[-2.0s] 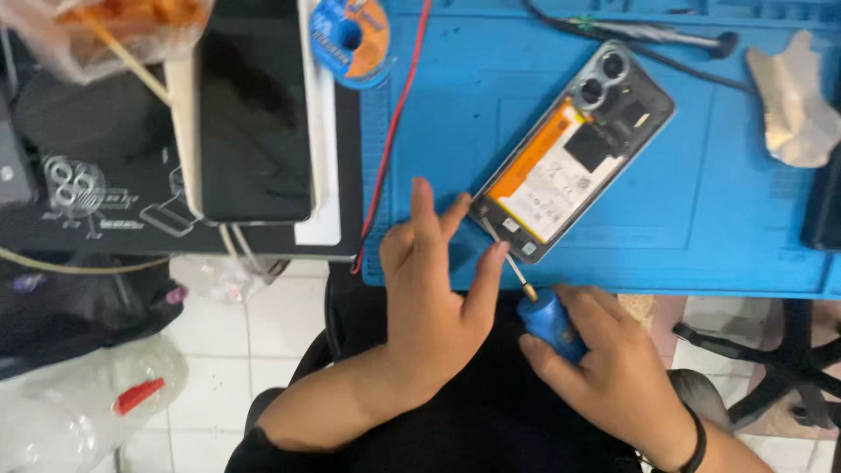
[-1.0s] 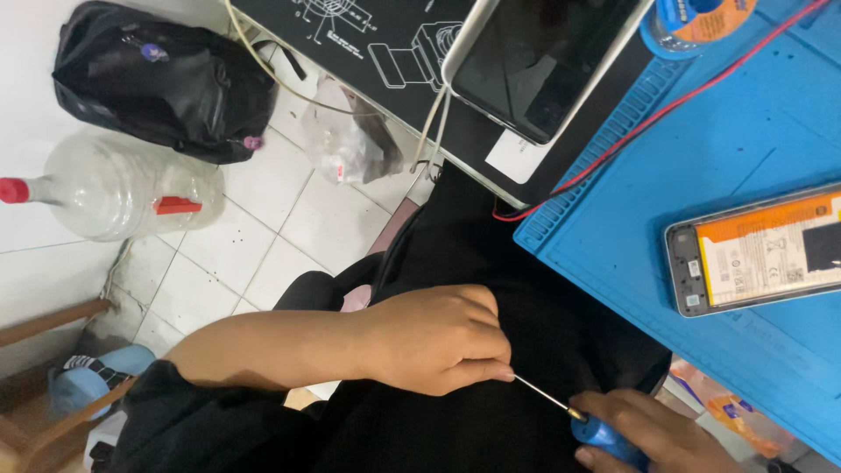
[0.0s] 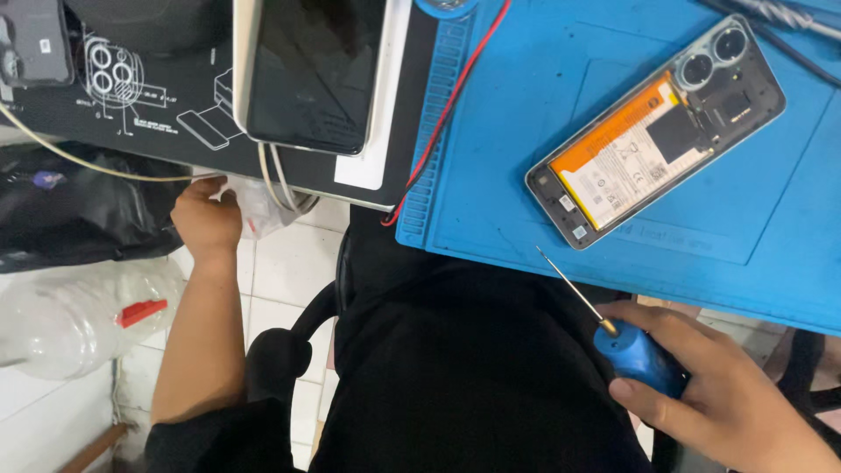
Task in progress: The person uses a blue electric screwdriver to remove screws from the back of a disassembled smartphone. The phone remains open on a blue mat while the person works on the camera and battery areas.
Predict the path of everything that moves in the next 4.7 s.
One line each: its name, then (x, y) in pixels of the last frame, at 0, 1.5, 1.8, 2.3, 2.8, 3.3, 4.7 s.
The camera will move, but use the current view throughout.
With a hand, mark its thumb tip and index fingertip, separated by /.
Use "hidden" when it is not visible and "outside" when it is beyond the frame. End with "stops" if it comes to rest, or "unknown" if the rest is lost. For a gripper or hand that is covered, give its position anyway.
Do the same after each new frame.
blue electric screwdriver: (632, 352) (616, 305) (607, 301) (606, 299) (613, 297) (692, 306) (712, 269)
opened smartphone with exposed battery: (654, 133) (646, 139) (640, 142) (641, 140) (642, 139) (640, 140) (629, 164)
left hand: (231, 173)/(227, 169) (544, 248)/(490, 124) (545, 242)/(488, 123) (547, 237)/(482, 119) (548, 239)/(477, 116) (578, 272)/(516, 130) (568, 214)/(525, 61)
right hand: (612, 386)/(613, 323) (590, 337)/(631, 285) (580, 329)/(623, 278) (579, 328)/(622, 275) (581, 327)/(628, 274) (656, 337)/(689, 273) (701, 298)/(722, 231)

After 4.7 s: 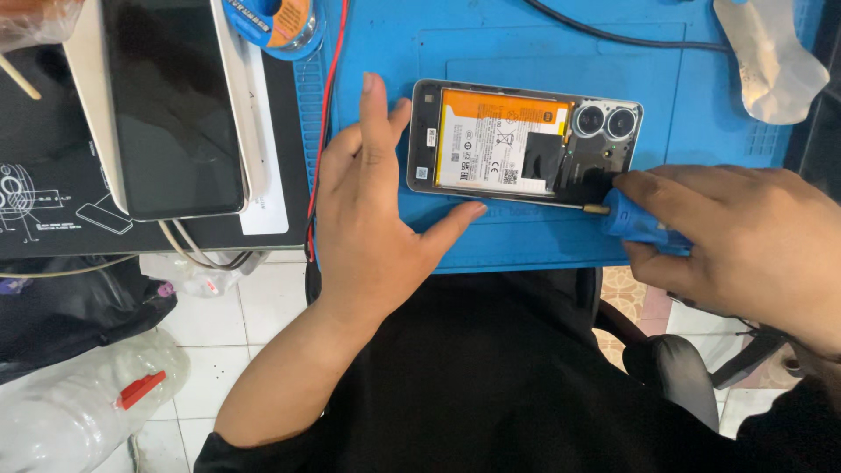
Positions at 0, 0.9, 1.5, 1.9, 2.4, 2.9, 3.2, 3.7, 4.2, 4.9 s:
blue electric screwdriver: (635, 221) (619, 228) (628, 225) (615, 226) (604, 225) (630, 266) (593, 340) (610, 348) (668, 284) (708, 237)
left hand: (480, 205)/(371, 82) (476, 199)/(375, 79) (476, 200)/(375, 82) (472, 204)/(375, 85) (472, 203)/(382, 88) (479, 264)/(471, 228) (465, 352)/(452, 345) (431, 407)/(427, 403) (189, 274)/(181, 286) (211, 261)/(200, 268)
right hand: (633, 251)/(633, 184) (612, 265)/(610, 187) (624, 258)/(615, 186) (614, 265)/(602, 187) (604, 273)/(597, 184) (616, 306)/(590, 230) (587, 377)/(570, 327) (616, 375)/(589, 335) (666, 314)/(648, 264) (676, 269)/(686, 207)

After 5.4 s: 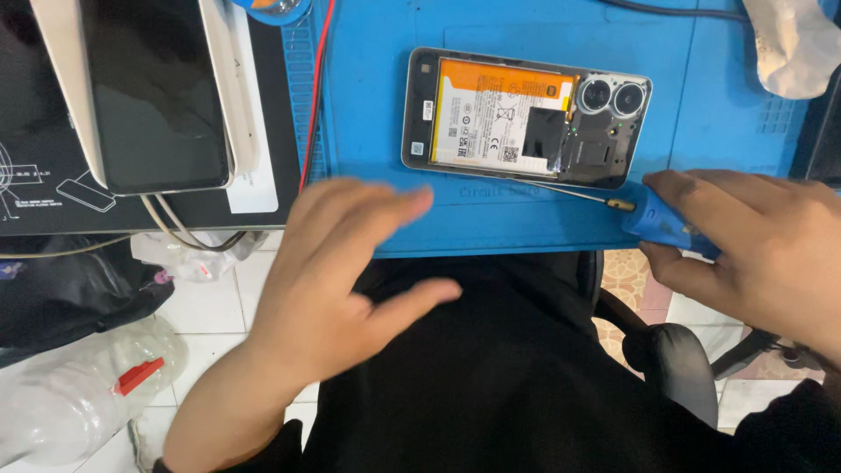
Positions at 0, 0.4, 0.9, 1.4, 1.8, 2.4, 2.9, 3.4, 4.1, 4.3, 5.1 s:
blue electric screwdriver: (661, 221) (660, 216) (667, 216) (649, 214) (660, 211) (652, 217) (655, 224) (672, 224) (684, 224) stops
left hand: (447, 293)/(420, 195) (477, 175)/(402, 42) (473, 177)/(400, 39) (476, 178)/(395, 45) (490, 181)/(402, 40) (491, 180)/(403, 36) (491, 181)/(401, 42) (503, 191)/(406, 37) (530, 187)/(432, 47) stops
right hand: (646, 249)/(657, 183) (648, 252)/(651, 182) (651, 253)/(652, 176) (633, 235)/(647, 173) (646, 232)/(653, 172) (640, 240)/(647, 175) (641, 245)/(651, 182) (654, 246)/(672, 183) (666, 245)/(679, 180) (665, 243)/(683, 183) (663, 255)/(676, 184)

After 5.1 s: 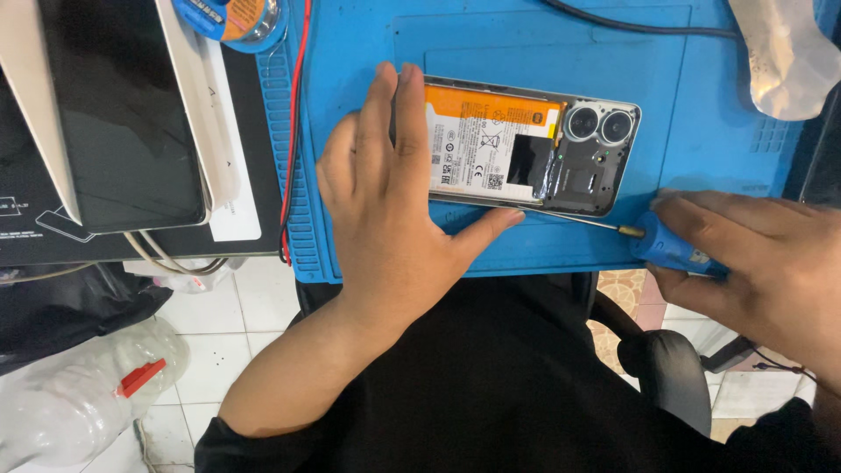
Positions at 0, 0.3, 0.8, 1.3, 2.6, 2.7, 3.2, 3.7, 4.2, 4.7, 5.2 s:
blue electric screwdriver: (670, 246) (665, 246) (665, 243) (678, 242) (687, 242) (682, 242) (674, 242) (674, 241) (655, 242) (686, 250) (708, 246)
left hand: (516, 213)/(410, 79) (518, 211)/(412, 81) (517, 215)/(411, 82) (519, 216)/(410, 82) (518, 216)/(412, 85) (517, 214)/(410, 87) (518, 215)/(410, 86) (518, 215)/(413, 87) (519, 217)/(414, 90) (520, 220)/(417, 91) (528, 220)/(428, 87)
right hand: (654, 274)/(667, 204) (648, 271)/(664, 208) (647, 270)/(661, 206) (666, 271)/(674, 206) (676, 276)/(684, 208) (674, 278)/(682, 210) (654, 274)/(672, 204) (655, 274)/(673, 207) (640, 268)/(653, 208) (664, 273)/(681, 212) (689, 265)/(706, 210)

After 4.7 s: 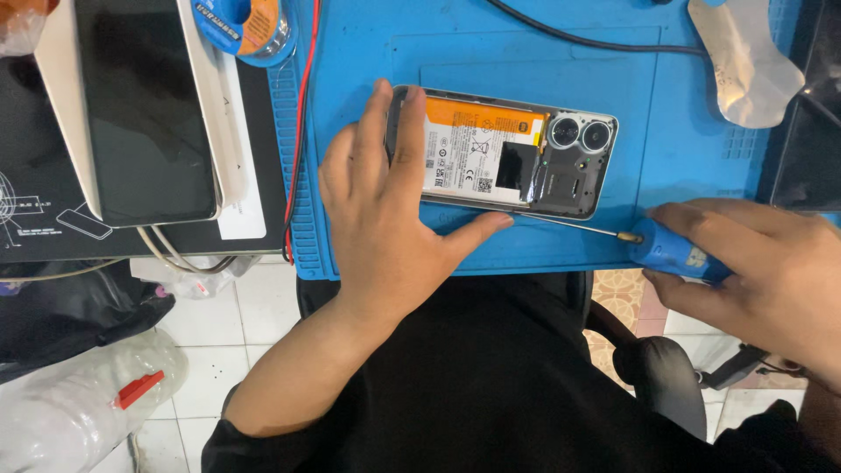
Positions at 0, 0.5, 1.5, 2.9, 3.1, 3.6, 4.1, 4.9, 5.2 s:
blue electric screwdriver: (669, 251) (690, 249) (677, 249) (674, 252) (665, 250) (661, 249) (679, 251) (623, 313) (528, 376)
left hand: (510, 221)/(413, 100) (518, 222)/(423, 96) (519, 219)/(427, 103) (518, 222)/(430, 104) (520, 222)/(431, 104) (518, 222)/(432, 108) (517, 223)/(431, 106) (488, 324)/(497, 278) (439, 386)/(426, 375)
right hand: (649, 273)/(662, 215) (673, 267)/(687, 214) (658, 282)/(678, 218) (653, 288)/(671, 222) (643, 289)/(663, 219) (644, 285)/(660, 218) (659, 285)/(676, 219) (618, 356)/(599, 278) (510, 403)/(498, 367)

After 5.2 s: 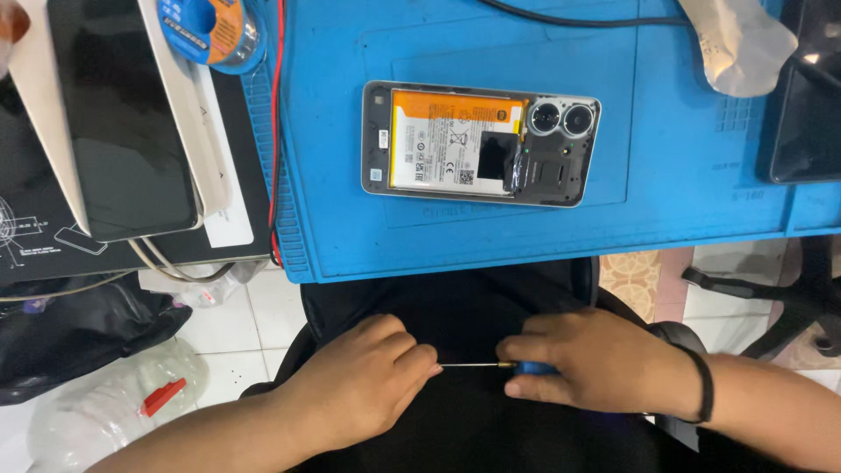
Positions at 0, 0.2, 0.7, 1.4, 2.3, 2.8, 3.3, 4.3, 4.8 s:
blue electric screwdriver: (531, 368) (515, 382) (564, 366) (627, 331) (723, 235) (711, 241) (738, 231) (718, 233) (640, 300)
opened smartphone with exposed battery: (480, 145) (480, 145) (480, 145) (480, 145) (482, 140) (482, 140) (484, 140) (483, 138) (446, 156)
left hand: (439, 382)/(426, 372) (414, 400)/(403, 397) (303, 343)/(295, 342) (206, 269)/(195, 290) (549, 217)/(509, 167) (549, 217)/(511, 164) (551, 215)/(511, 167) (550, 218)/(513, 163) (478, 211)/(450, 109)
right hand: (513, 396)/(501, 361) (500, 403)/(494, 382) (554, 385)/(547, 359) (614, 366)/(597, 311) (709, 251)/(714, 197) (706, 275)/(709, 205) (724, 255)/(729, 198) (700, 264)/(714, 192) (629, 315)/(628, 262)

